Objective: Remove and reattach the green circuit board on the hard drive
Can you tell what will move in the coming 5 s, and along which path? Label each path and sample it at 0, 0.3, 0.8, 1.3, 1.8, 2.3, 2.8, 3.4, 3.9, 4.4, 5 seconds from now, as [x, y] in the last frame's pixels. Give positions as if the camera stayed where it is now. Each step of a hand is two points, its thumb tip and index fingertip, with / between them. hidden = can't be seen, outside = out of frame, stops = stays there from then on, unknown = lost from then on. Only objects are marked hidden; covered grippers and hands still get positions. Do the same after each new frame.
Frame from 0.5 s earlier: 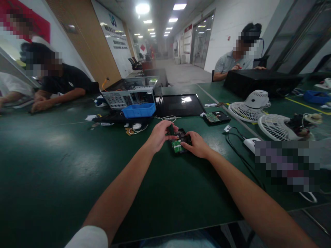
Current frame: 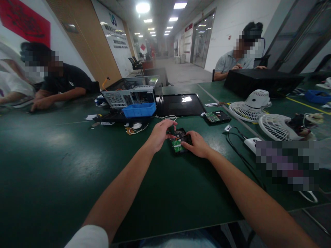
dark green-handled screwdriver: [171, 130] [172, 129] [170, 127] [159, 120] [149, 130] [150, 137] [150, 138] [150, 138] [150, 135] [149, 138] [155, 136]
left hand: [173, 122]/[177, 124] [173, 121]/[176, 124] [176, 126]/[178, 125] [166, 122]/[166, 115] [153, 131]/[154, 130] [151, 142]/[151, 141] [151, 142]/[151, 142] [152, 141]/[152, 141] [150, 138]/[149, 138] [149, 142]/[150, 142] [157, 139]/[157, 140]
right hand: [183, 142]/[185, 135] [183, 142]/[185, 135] [182, 142]/[185, 135] [182, 143]/[185, 135] [183, 142]/[185, 135] [187, 137]/[189, 134] [188, 137]/[191, 134] [186, 138]/[190, 136] stops

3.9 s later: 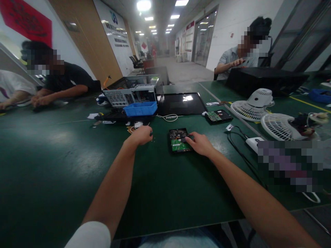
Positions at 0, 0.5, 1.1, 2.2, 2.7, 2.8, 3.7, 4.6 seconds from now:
dark green-handled screwdriver: [151, 134] [150, 137] [156, 135] [169, 138] [169, 142] stops
left hand: [151, 137]/[150, 137] [150, 141]/[151, 141] [158, 138]/[158, 138] [173, 143]/[174, 141] [173, 147]/[173, 147] stops

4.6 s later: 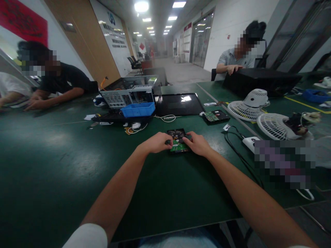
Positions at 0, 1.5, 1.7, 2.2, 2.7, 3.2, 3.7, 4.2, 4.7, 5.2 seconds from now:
dark green-handled screwdriver: [168, 142] [166, 141] [165, 140] [166, 136] [160, 121] [162, 123] stops
left hand: [171, 147]/[172, 147] [169, 145]/[173, 142] [172, 143]/[169, 141] [173, 139]/[171, 132] [167, 125]/[166, 119] [169, 127]/[168, 120] stops
right hand: [184, 138]/[186, 135] [182, 142]/[185, 135] [182, 143]/[185, 135] [183, 138]/[188, 133] [182, 139]/[191, 127] [180, 140]/[190, 128] stops

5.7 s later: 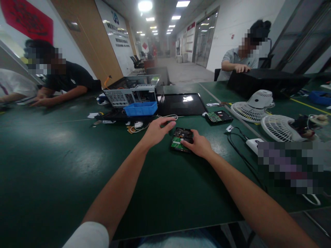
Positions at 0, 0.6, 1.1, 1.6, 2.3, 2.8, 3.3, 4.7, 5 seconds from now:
dark green-handled screwdriver: [165, 124] [170, 130] stops

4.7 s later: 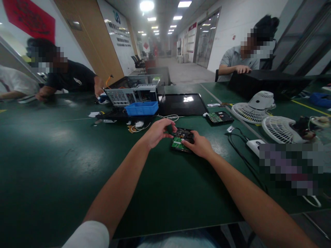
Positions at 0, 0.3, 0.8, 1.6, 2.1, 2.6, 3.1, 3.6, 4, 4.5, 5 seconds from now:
right hand: [183, 140]/[191, 132] [183, 141]/[191, 132] [183, 140]/[191, 132] [183, 140]/[195, 128] [183, 140]/[193, 130] [183, 143]/[191, 130] [185, 144]/[193, 128] stops

